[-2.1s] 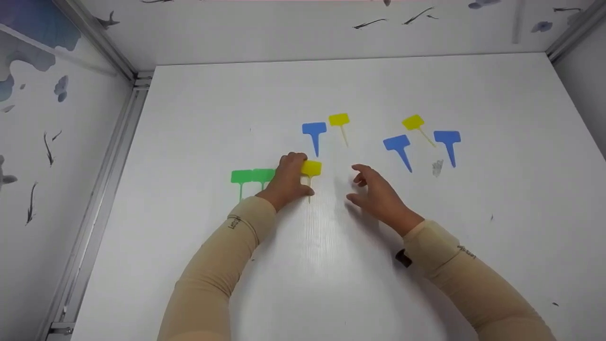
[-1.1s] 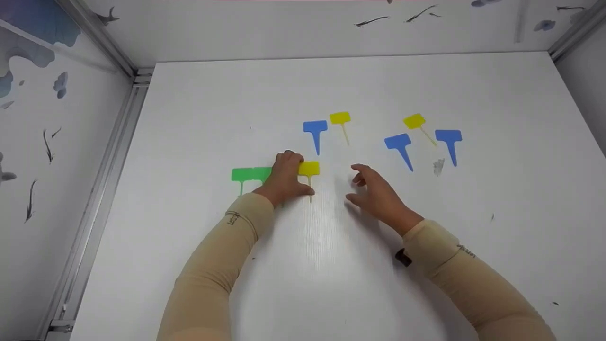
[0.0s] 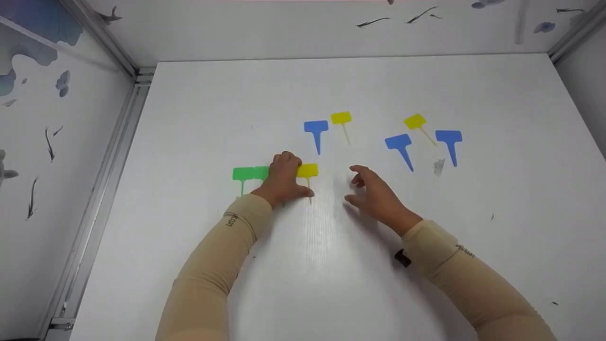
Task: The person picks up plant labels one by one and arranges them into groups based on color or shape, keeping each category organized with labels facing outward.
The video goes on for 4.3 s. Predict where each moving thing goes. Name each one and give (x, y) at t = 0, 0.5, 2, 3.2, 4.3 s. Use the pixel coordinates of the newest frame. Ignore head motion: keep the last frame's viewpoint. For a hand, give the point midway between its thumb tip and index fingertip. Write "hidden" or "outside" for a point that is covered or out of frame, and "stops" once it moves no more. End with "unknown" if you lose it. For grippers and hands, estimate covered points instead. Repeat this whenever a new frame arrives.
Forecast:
right hand: (352, 185) (353, 184) (358, 181) (365, 175) (361, 138)

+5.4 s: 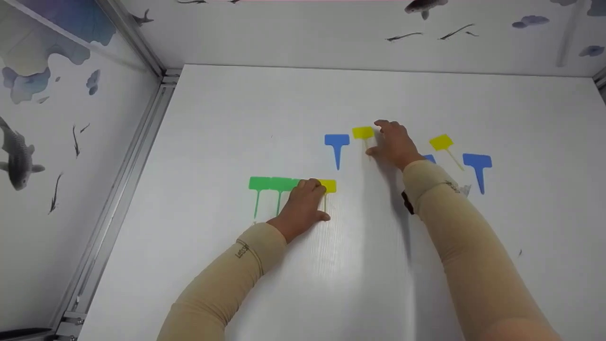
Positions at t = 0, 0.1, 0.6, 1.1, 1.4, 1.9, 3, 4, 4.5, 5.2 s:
yellow T-shaped plant label: (364, 134) (364, 134) (365, 136) (366, 137) (370, 138) (372, 137) (374, 137) (380, 150) (376, 163) (369, 179)
right hand: (376, 140) (375, 139) (374, 143) (374, 144) (378, 145) (378, 144) (381, 144) (387, 156) (384, 169) (378, 186)

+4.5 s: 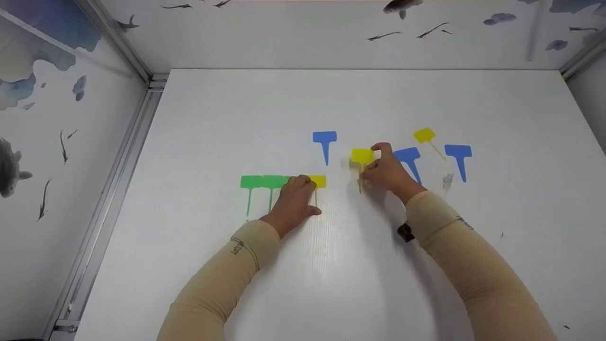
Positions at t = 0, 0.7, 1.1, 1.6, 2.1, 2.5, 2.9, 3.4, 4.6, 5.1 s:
yellow T-shaped plant label: (363, 156) (357, 173) (350, 178) (345, 180) (343, 179) (340, 179) stops
right hand: (371, 163) (366, 179) (360, 183) (356, 185) (353, 184) (351, 183) (350, 182) (345, 185) stops

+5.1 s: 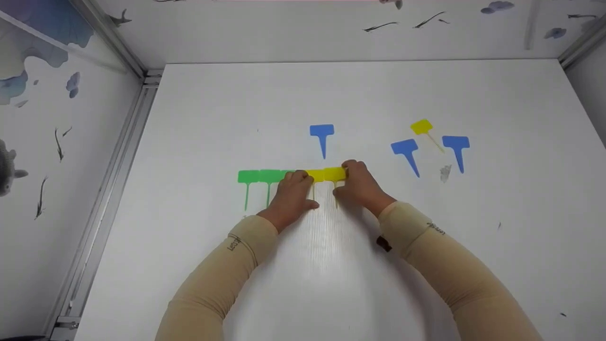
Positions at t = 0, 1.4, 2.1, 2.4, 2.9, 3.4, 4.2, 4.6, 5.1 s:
left hand: (321, 192) (322, 192) (324, 189) (324, 189) (330, 190) (338, 190) (344, 192) stops
right hand: (343, 180) (343, 180) (343, 179) (343, 179) (346, 178) (358, 180) (379, 179) (394, 172) (410, 158)

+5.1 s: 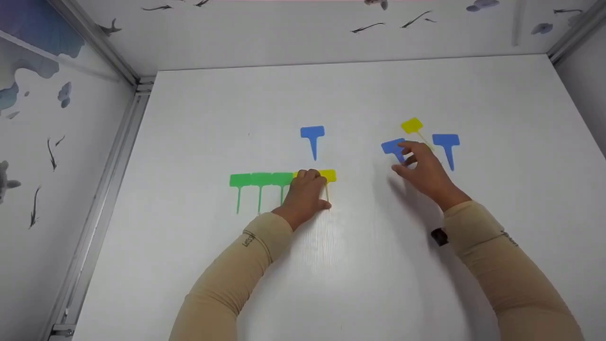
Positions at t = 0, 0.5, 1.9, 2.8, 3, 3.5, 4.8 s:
right hand: (399, 157) (421, 139) (419, 133) (425, 138) stops

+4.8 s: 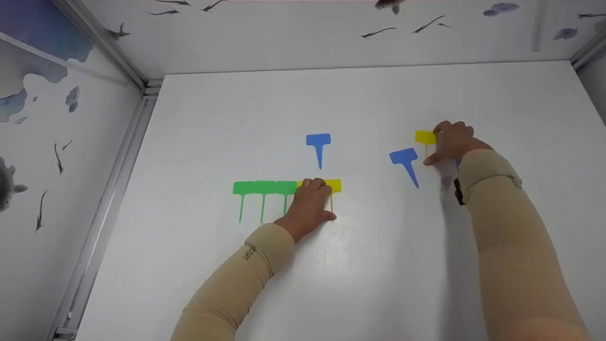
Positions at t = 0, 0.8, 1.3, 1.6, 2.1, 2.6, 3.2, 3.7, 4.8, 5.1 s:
yellow T-shaped plant label: (426, 138) (432, 135) (438, 135) (439, 135) (440, 136) (444, 138) (442, 144) (421, 157) (381, 180) (368, 182)
right hand: (432, 148) (437, 144) (443, 142) (443, 141) (448, 141) (452, 144) (448, 152) (429, 164) (390, 186) (377, 187)

